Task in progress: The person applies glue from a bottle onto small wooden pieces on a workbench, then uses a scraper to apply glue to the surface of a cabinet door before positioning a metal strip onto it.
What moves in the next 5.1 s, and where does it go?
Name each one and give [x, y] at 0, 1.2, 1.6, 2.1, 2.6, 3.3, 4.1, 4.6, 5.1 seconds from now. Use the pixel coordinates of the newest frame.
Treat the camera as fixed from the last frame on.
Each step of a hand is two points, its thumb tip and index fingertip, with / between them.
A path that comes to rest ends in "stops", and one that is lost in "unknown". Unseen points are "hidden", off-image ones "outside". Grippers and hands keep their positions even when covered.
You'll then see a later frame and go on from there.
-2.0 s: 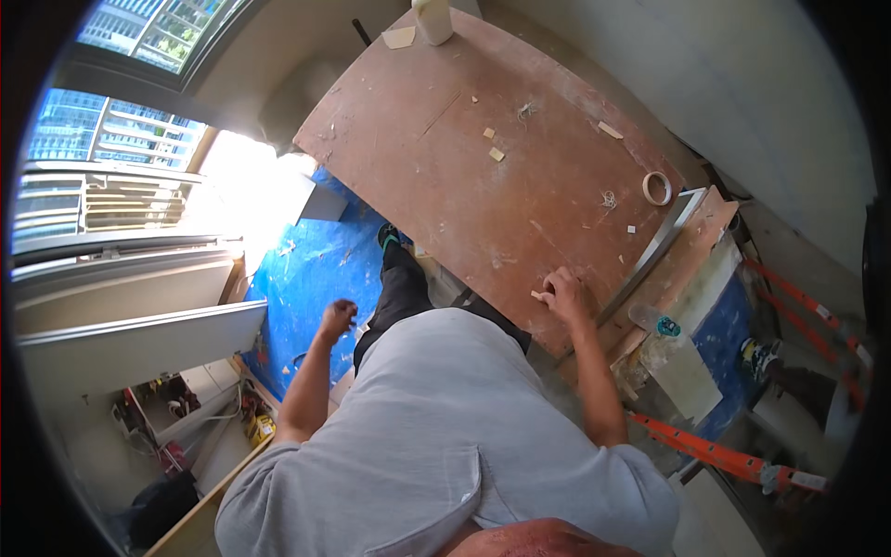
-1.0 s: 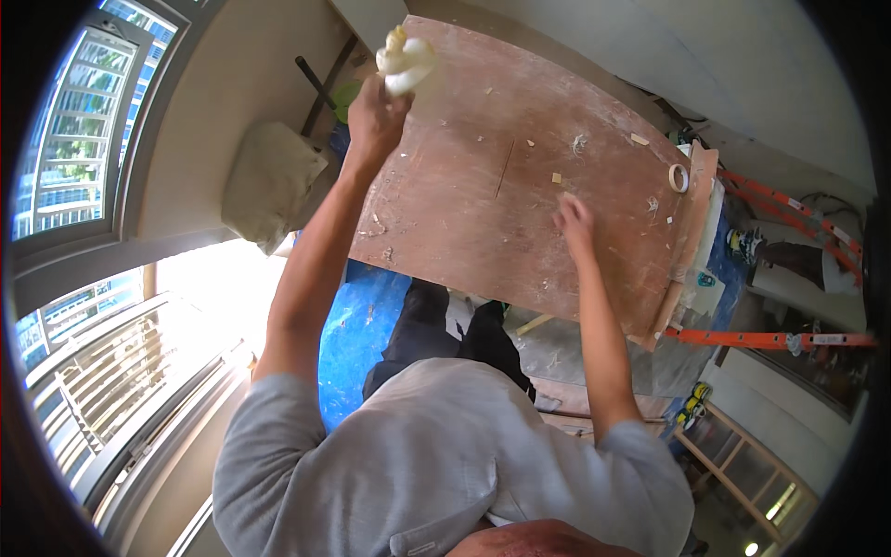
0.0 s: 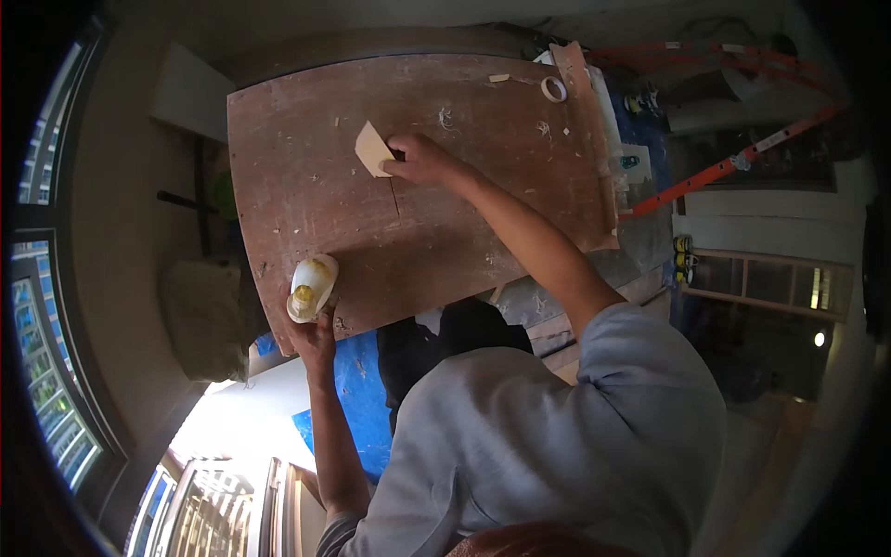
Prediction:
tan and grey laminate offcut: [373, 149] [486, 91] [484, 94] [501, 113] [508, 218] [429, 202] [433, 174] [366, 168] [400, 173]
short pale wood strip: [498, 78] [498, 78] [498, 78] [498, 78] [498, 78] [477, 88] [428, 172] [361, 168] [404, 180]
small square wood chip: [439, 163] [439, 163] [439, 163] [439, 163] [439, 163] [439, 163] [449, 148] [393, 147] [406, 158]
left hand: [331, 300]/[293, 285] [439, 397]/[423, 402] [418, 358]/[400, 359] [404, 400]/[405, 402] [485, 217]/[480, 208] [419, 201]/[402, 200] [420, 171]/[404, 171] [353, 169]/[334, 169] [395, 164]/[385, 158]
right hand: [382, 168]/[389, 158] [487, 91]/[481, 74] [489, 95]/[483, 87] [507, 112]/[503, 105] [533, 212]/[519, 206] [476, 92]/[480, 88] [447, 147]/[444, 141] [392, 150]/[386, 145] [411, 164]/[403, 158]

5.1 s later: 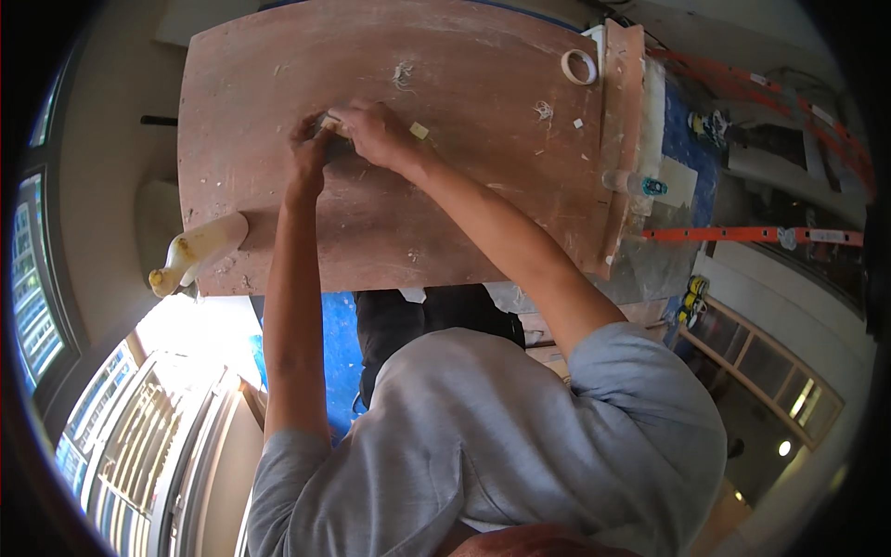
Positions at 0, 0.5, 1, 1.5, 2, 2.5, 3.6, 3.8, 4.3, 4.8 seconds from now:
tan and grey laminate offcut: [331, 135] [385, 177] [407, 203] [409, 217] [383, 240] [383, 213] [370, 255] [339, 283] [224, 347] [208, 315]
short pale wood strip: [347, 142] [390, 174] [413, 202] [417, 218] [389, 242] [385, 215] [366, 255] [300, 293] [203, 354] [188, 321]
small square wood chip: [329, 123] [384, 157] [406, 183] [407, 199] [378, 224] [374, 200] hidden hidden hidden hidden
larger square wood chip: [419, 131] [419, 131] [419, 131] [419, 131] [414, 129] [392, 181] [357, 242] [319, 276] [209, 337] [196, 303]
tiny white square chip: [578, 123] [573, 122] [546, 137] [533, 114] [473, 118] [394, 131] stops
tangle of white shavings: [544, 110] [544, 110] [544, 110] [540, 107] [414, 126] [392, 178] [354, 235] [314, 272] [200, 337] [187, 302]
tangle of greyish shavings: [402, 74] [402, 74] [402, 74] [402, 74] [402, 74] [402, 74] [357, 224] [321, 256] [214, 326] [203, 292]
left hand: [332, 123]/[329, 113] [376, 166]/[372, 152] [398, 193]/[394, 180] [401, 209]/[396, 195] [374, 236]/[366, 220] [369, 210]/[365, 197] [346, 238]/[352, 225] [325, 271]/[328, 261] [197, 338]/[204, 326] [199, 266]/[204, 261]
right hand: [343, 127]/[336, 119] [575, 121]/[591, 118] [541, 140]/[544, 133] [534, 113]/[534, 110] [417, 128]/[416, 121] [391, 184]/[388, 170] [378, 245]/[373, 242] [343, 273]/[337, 270] [223, 336]/[219, 332] [207, 307]/[206, 302]

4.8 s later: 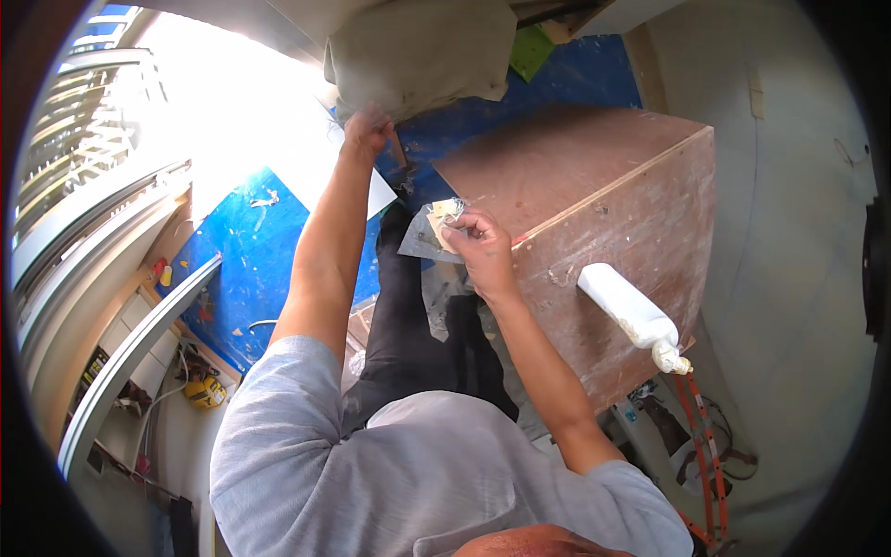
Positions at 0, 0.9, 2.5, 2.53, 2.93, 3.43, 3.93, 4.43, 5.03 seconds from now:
white plastic glue bottle: [631, 312] [631, 312] [625, 264] [625, 264] [615, 394] [404, 492] [272, 488] [219, 446] [213, 399]
tan and grey laminate offcut: [430, 235] [402, 134] [509, 372] [506, 375] hidden hidden hidden hidden hidden
left hand: [371, 100]/[379, 105] [373, 77]/[375, 84] [627, 284]/[651, 258] [629, 284]/[651, 257] [590, 403]/[612, 405] [395, 491]/[406, 499] [277, 488]/[279, 493] [314, 440]/[317, 435] [344, 404]/[347, 406]
right hand: [447, 233]/[451, 225] [408, 111]/[407, 98] [510, 383]/[510, 377] [505, 386]/[504, 380] [435, 405]/[433, 402] [392, 492]/[399, 503] [267, 494]/[265, 497] [224, 450]/[209, 450] [217, 405]/[203, 398]

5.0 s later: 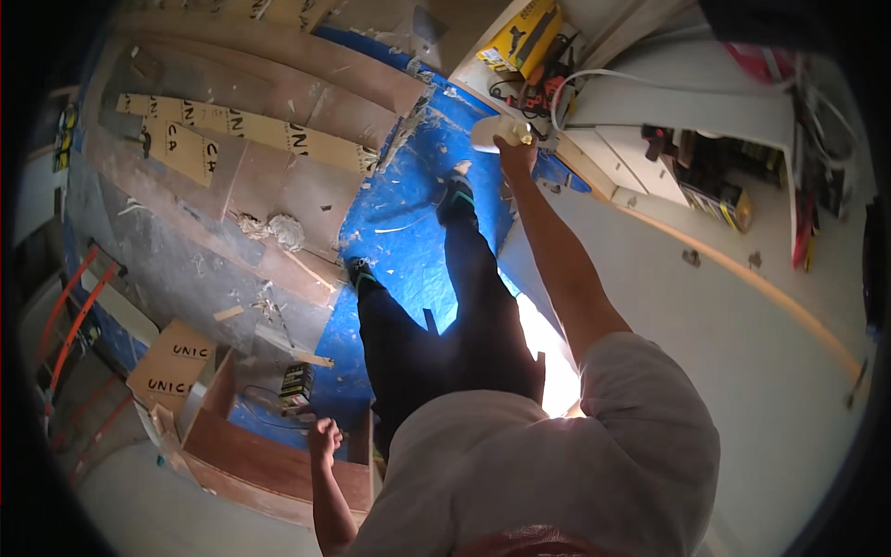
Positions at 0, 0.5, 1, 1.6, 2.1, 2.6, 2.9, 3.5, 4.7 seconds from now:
white plastic glue bottle: [500, 134] [487, 79] hidden hidden hidden hidden hidden hidden hidden
left hand: [335, 420]/[334, 426] [428, 429]/[430, 431] [453, 396]/[455, 400] [409, 396]/[412, 394] [415, 417]/[425, 414] [426, 405]/[438, 400] [383, 446]/[390, 441] [388, 455]/[397, 458] [287, 490]/[289, 488]
right hand: [492, 139]/[522, 131] [492, 81]/[497, 70] [503, 181]/[502, 173] [505, 204]/[500, 198] [325, 301]/[323, 295] [311, 302]/[315, 299] [256, 328]/[262, 324] [254, 340]/[258, 337] [350, 380]/[356, 373]

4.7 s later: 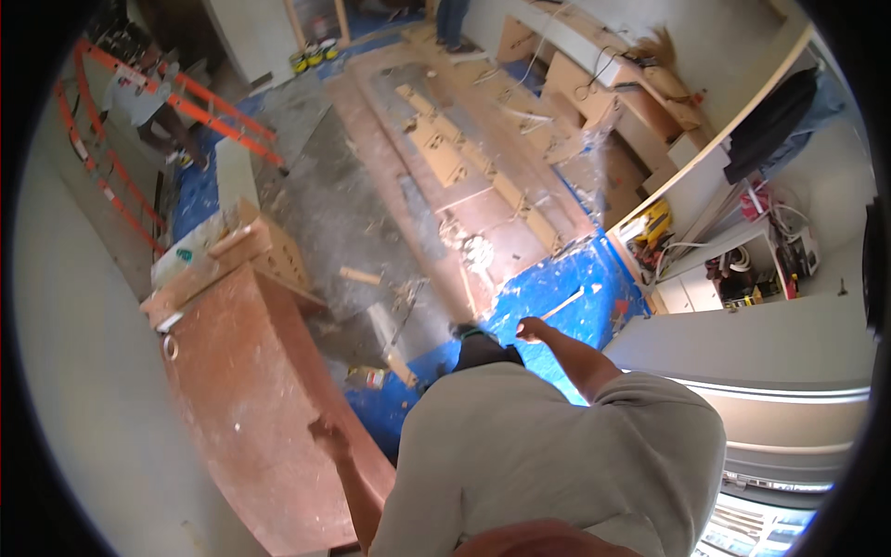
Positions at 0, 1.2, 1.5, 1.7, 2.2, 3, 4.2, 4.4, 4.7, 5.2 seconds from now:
metal scraper with wooden handle: hidden [216, 250] [214, 246] [201, 221] [237, 343] [268, 390] [263, 401] [356, 477] [410, 511] [402, 516]
left hand: [328, 421]/[329, 423] [427, 437]/[431, 443] [455, 430]/[455, 426] [414, 400]/[415, 396] [253, 329]/[256, 326] [287, 394]/[283, 402] [281, 403]/[278, 406] [368, 476]/[366, 481] [406, 498]/[414, 502] [393, 489]/[395, 492]
right hand: [511, 340]/[517, 339] [226, 240]/[230, 231] [220, 241]/[222, 236] [211, 222]/[207, 218] [276, 314]/[265, 320] [323, 292]/[319, 295] [319, 283]/[318, 284] [330, 280]/[329, 281] [333, 277]/[334, 278] [320, 281]/[320, 281]

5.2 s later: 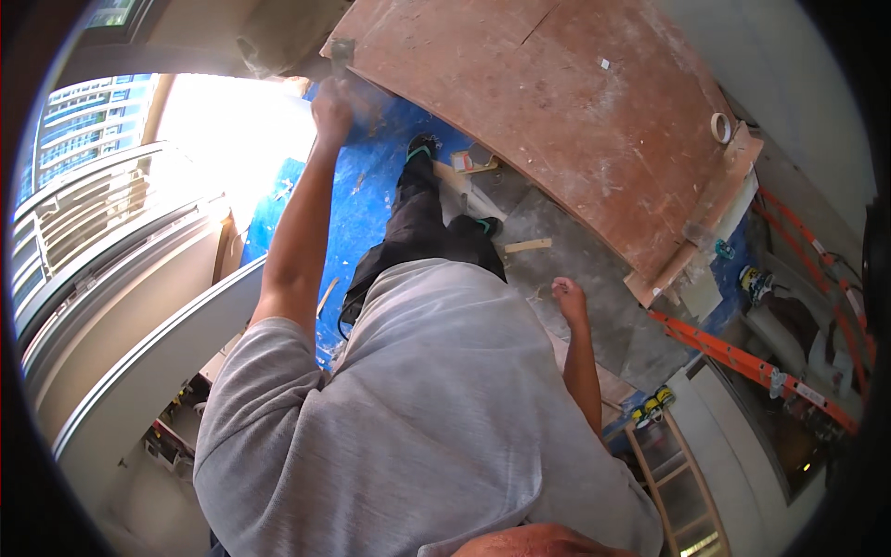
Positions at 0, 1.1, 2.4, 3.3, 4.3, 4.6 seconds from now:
metal scraper with wooden handle: [340, 64] [493, 151] [384, 9] [394, 19] outside [448, 44]
left hand: [369, 94]/[365, 91] [453, 147]/[459, 138] [374, 25]/[372, 25] [384, 31]/[384, 29] [445, 17]/[441, 17] [428, 57]/[428, 52]
right hand: [555, 285]/[555, 281] [548, 268]/[548, 264] [519, 261]/[520, 259] [511, 246]/[514, 243] [487, 288]/[490, 283] [449, 299]/[453, 295]

